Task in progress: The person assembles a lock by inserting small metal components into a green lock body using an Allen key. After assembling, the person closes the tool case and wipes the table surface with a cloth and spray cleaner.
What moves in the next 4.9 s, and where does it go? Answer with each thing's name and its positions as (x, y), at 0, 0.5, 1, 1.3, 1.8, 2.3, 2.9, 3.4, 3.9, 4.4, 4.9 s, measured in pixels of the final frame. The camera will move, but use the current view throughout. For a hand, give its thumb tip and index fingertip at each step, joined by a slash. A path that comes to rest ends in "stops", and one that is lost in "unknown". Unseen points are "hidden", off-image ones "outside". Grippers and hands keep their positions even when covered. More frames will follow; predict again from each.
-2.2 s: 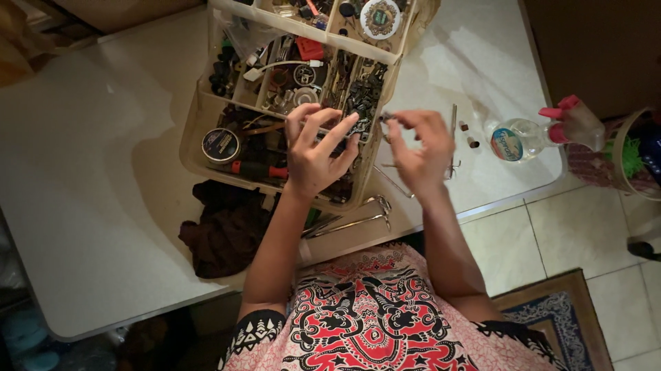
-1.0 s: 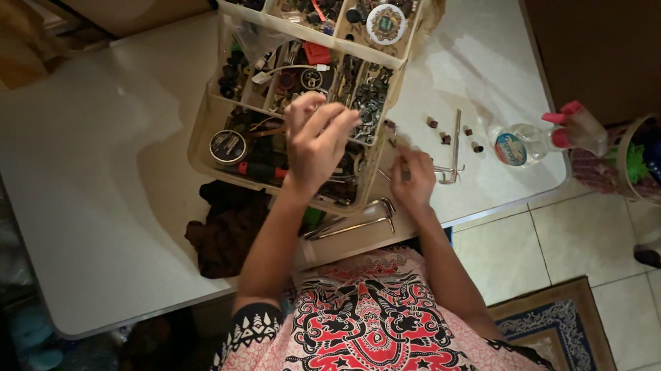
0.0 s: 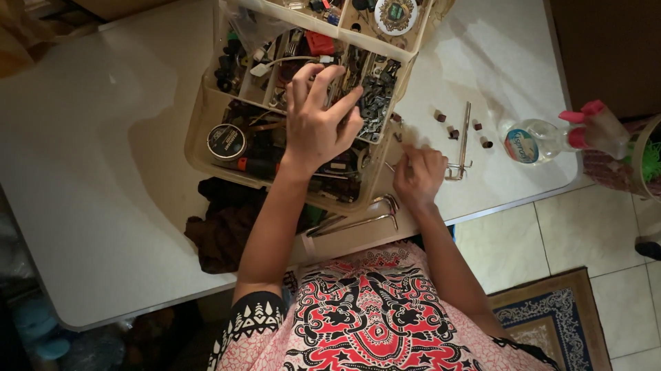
small metal screw: (398, 137) (397, 132) (395, 127) (395, 123) (373, 87) hidden hidden hidden hidden hidden hidden
left hand: (354, 110)/(358, 90) (354, 104)/(356, 82) (357, 126)/(358, 113) (343, 152)/(344, 132) stops
right hand: (405, 156)/(405, 146) (400, 151)/(396, 136) (395, 146)/(398, 140) (398, 129)/(407, 126) (378, 91)/(383, 85) (415, 115)/(418, 106) (400, 118)/(404, 113) (372, 91)/(373, 77) (392, 128)/(395, 122) (398, 126)/(398, 125) (370, 100)/(369, 92)

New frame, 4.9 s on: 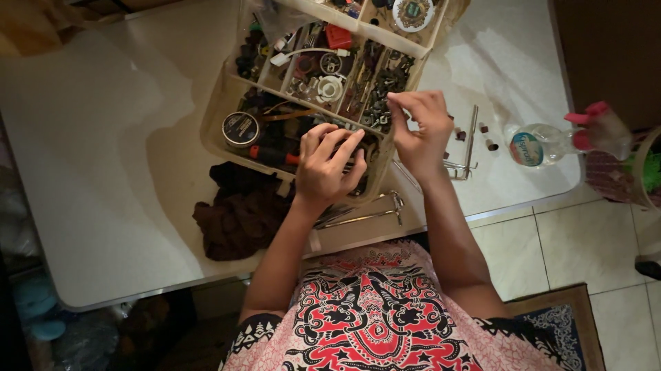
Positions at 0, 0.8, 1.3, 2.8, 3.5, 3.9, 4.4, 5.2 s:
left hand: (359, 150)/(360, 131) (365, 149)/(368, 133) (367, 150)/(371, 136) (304, 160)/(304, 159) (302, 178)/(291, 171) (303, 168)/(299, 168) (314, 183)/(311, 177) (382, 95)/(391, 76)
right hand: (391, 102)/(391, 93) (447, 158)/(455, 150) (458, 153)/(465, 147) (400, 110)/(401, 100) (353, 176)/(361, 172) (356, 175)/(366, 172) (362, 180)/(369, 175) (406, 182)/(409, 171)

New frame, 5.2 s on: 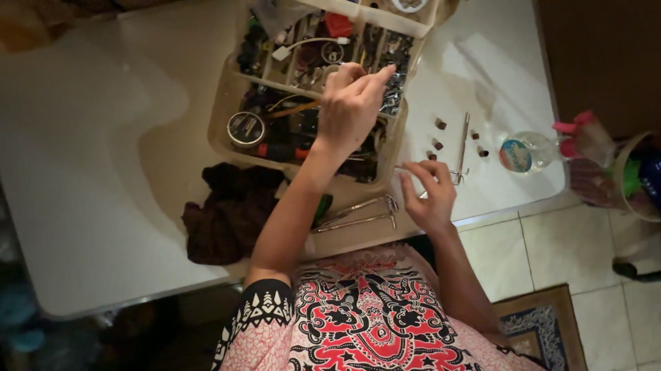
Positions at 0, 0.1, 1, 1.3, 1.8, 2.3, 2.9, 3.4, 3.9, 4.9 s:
small brown cylinder: hidden hidden hidden hidden hidden (403, 118) (394, 137) (369, 109) hidden hidden
small brown cylinder: (432, 156) (432, 156) (408, 151) hidden hidden hidden hidden hidden hidden hidden
left hand: (383, 86)/(393, 66) (384, 87)/(393, 66) (395, 164)/(403, 145) (373, 124)/(372, 113) (356, 109)/(353, 94) (353, 110)/(356, 93) (379, 149)/(392, 129) (348, 116)/(344, 101) (345, 119)/(345, 103) (418, 167)/(425, 160)
right hand: (404, 174)/(408, 163) (426, 168)/(429, 163) (406, 155)/(414, 148) (425, 143)/(430, 136) (402, 130)/(403, 114) (403, 122)/(404, 114) (399, 142)/(399, 130) (372, 112)/(374, 103) (374, 106)/(380, 86) (435, 153)/(436, 146)

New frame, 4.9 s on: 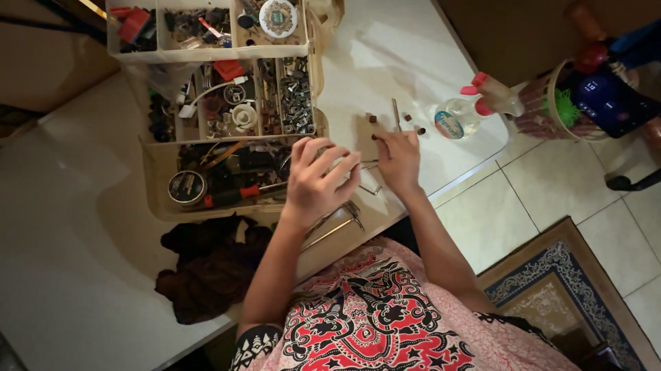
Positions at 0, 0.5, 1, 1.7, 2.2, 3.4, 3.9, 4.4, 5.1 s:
small brown cylinder: (372, 118) (372, 118) (372, 118) (372, 118) (353, 118) hidden hidden hidden hidden
small brown cylinder: (375, 136) (369, 155) hidden hidden hidden hidden hidden hidden hidden
small brown cylinder: (420, 130) (420, 130) (420, 130) (420, 130) (420, 130) (420, 130) (414, 132) (381, 142) hidden
left hand: (353, 164)/(355, 156) (355, 163)/(364, 148) (276, 129)/(263, 114) (325, 152)/(317, 135) (328, 157)/(326, 145) (287, 140)/(283, 122) (344, 171)/(352, 157) (357, 169)/(361, 156) (317, 153)/(322, 130)
right hand: (379, 142)/(376, 135) (373, 157)/(373, 150) (375, 150)/(372, 139) (375, 136)/(376, 123) (353, 119)/(355, 112) (390, 151)/(390, 142) (409, 139)/(414, 128) (381, 147)/(380, 143) (396, 124)/(396, 107)

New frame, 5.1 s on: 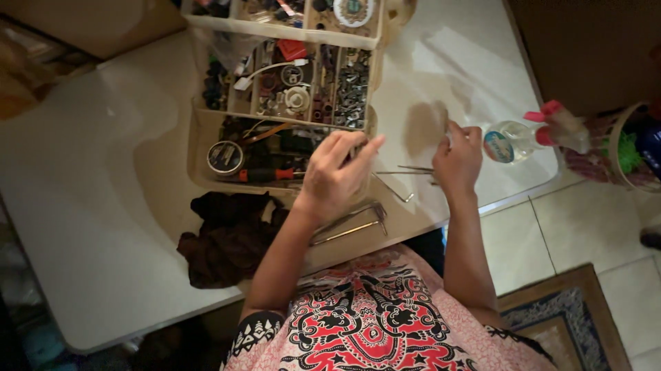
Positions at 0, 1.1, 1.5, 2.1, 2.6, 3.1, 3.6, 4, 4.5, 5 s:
green and black plastic holder: hidden (293, 220) (293, 220) (293, 220) (289, 205) (303, 207) (359, 208) (364, 216) (369, 219) (383, 224)
thinnest Allen key: hidden hidden hidden hidden hidden hidden hidden hidden (422, 142) (432, 169)
small brown cylinder: hidden (369, 109) (331, 88) hidden hidden hidden hidden hidden hidden hidden
left hand: (368, 156)/(380, 134) (329, 131)/(324, 116) (318, 142)/(315, 132) (309, 175)/(303, 178) (312, 210)/(294, 192) (326, 220)/(305, 191) (361, 220)/(361, 188) (374, 226)/(381, 195) (374, 227)/(381, 202) (383, 234)/(391, 210)
right hand: (445, 140)/(449, 122) (373, 114)/(379, 101) (336, 90)/(334, 81) (406, 183)/(405, 176) (365, 201)/(354, 191) (340, 221)/(346, 193) (384, 210)/(383, 181) (413, 204)/(407, 190) (443, 171)/(443, 166) (440, 191)/(443, 177)

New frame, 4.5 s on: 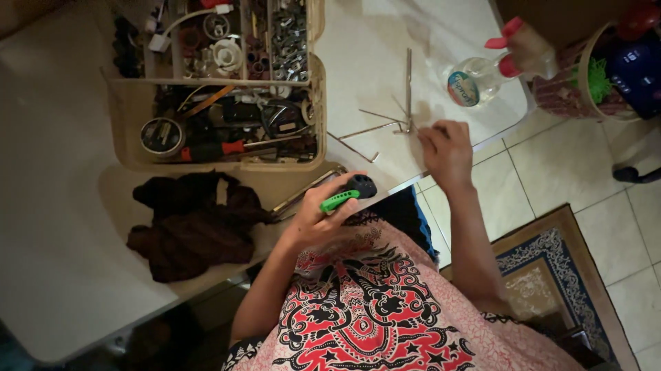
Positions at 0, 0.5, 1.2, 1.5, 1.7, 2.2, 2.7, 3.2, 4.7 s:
green and black plastic holder: (349, 194) (365, 198) (367, 188) (383, 175) (388, 168) (387, 166) (387, 180) (370, 196) (348, 187)
thinnest Allen key: (400, 107) (412, 135) (435, 139) (454, 144) (429, 165) (424, 174) (408, 183) (383, 191) hidden
thin Allen key: (381, 115) (381, 115) (381, 115) (381, 115) (381, 115) (381, 115) (381, 115) (381, 115) (409, 145)
left hand: (356, 202)/(361, 175) (366, 207)/(373, 182) (352, 200)/(365, 177) (381, 187)/(374, 140) (390, 183)/(388, 138) (393, 184)/(388, 136) (397, 195)/(395, 154) (383, 197)/(374, 175) (360, 179)/(345, 164)
right hand: (423, 137)/(423, 131) (421, 157)/(423, 143) (428, 161)/(438, 148) (450, 162)/(452, 155) (462, 167)/(458, 163) (453, 171)/(448, 166) (435, 189)/(418, 173) (393, 203)/(394, 184) (429, 144)/(436, 139)

